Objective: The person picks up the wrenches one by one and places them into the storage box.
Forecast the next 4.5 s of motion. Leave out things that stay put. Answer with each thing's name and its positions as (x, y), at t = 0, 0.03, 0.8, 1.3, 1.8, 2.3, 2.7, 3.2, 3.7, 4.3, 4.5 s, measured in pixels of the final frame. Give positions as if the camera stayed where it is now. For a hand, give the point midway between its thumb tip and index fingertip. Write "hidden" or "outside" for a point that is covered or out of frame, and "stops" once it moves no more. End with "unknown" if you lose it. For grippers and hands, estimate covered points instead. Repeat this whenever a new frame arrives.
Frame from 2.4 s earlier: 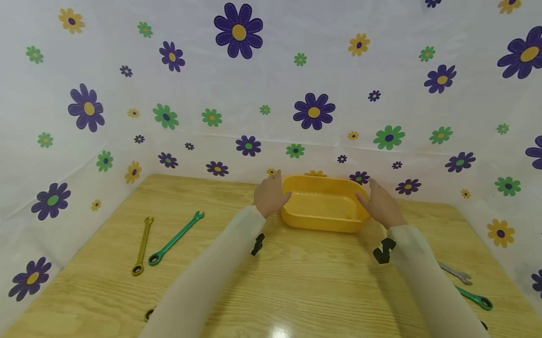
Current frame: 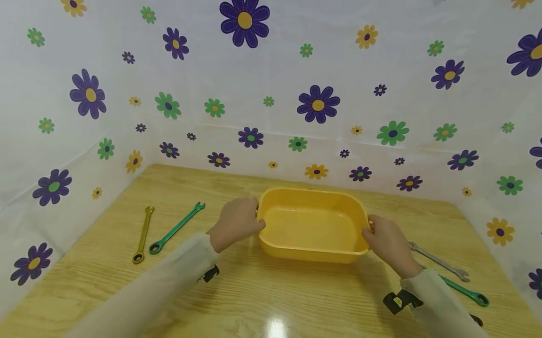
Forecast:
yellow plastic storage box: (313, 225) (313, 226) (305, 243) stops
left hand: (251, 217) (250, 218) (243, 235) (248, 218) (270, 199) (267, 197) (266, 198) stops
right hand: (349, 223) (349, 224) (343, 238) (343, 236) (348, 228) (364, 224) (389, 224) (405, 237) (411, 253) (417, 273) (417, 276)

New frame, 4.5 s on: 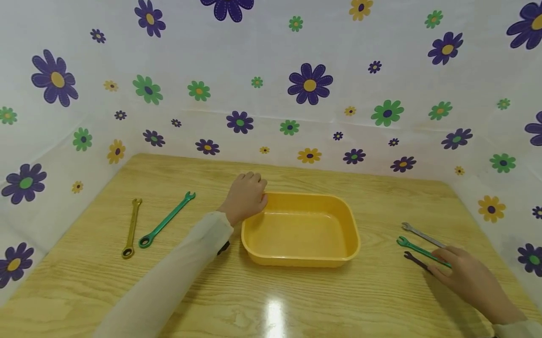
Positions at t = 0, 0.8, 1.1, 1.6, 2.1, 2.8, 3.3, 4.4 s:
right hand: (410, 258) (412, 268) (410, 269) (408, 269) (409, 268) (411, 269) (414, 271) (416, 271)

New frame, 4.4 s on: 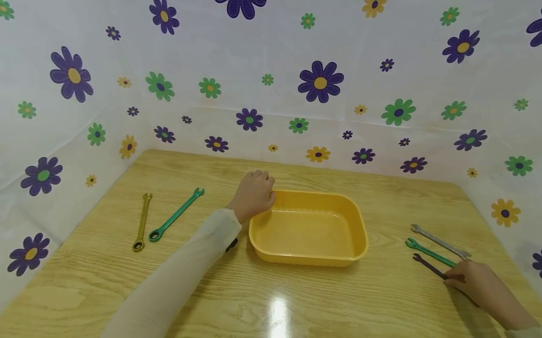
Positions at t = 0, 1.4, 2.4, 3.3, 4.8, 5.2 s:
purple wrench: (444, 276) (446, 269) (423, 244) (355, 206) (302, 208) (300, 214)
right hand: (425, 272) (426, 269) (406, 245) (346, 209) (295, 209) (293, 214)

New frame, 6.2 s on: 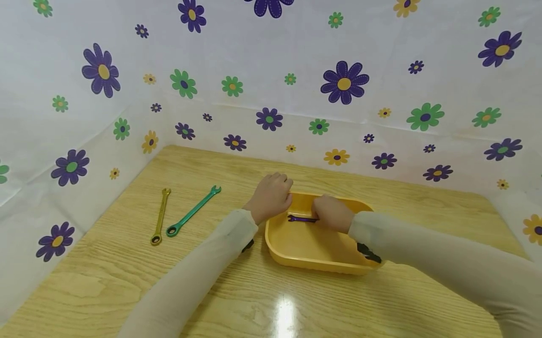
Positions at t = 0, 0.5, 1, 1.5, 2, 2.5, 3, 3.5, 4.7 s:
right hand: (309, 215) (306, 210) (307, 210) (306, 212) (309, 213) (336, 203) (374, 197) (416, 211) (466, 255)

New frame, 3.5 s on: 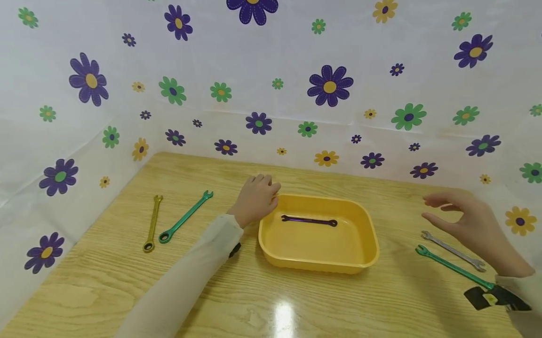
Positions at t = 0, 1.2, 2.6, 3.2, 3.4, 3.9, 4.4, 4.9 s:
right hand: (405, 206) (454, 246) (447, 266) stops

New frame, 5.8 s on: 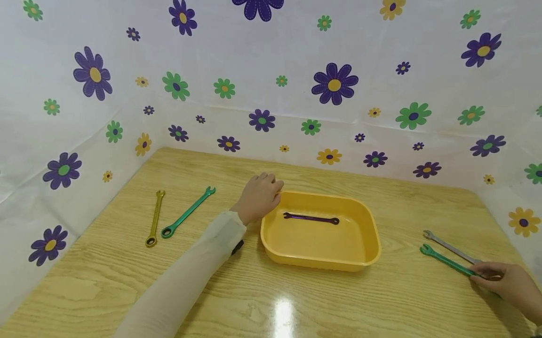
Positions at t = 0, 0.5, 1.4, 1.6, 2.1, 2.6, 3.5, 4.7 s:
green wrench: (462, 269) (462, 258) (449, 231) (444, 229) (424, 220) (393, 208) (340, 205) (317, 218)
right hand: (450, 269) (449, 260) (437, 235) (432, 232) (416, 223) (387, 211) (340, 209) (319, 219)

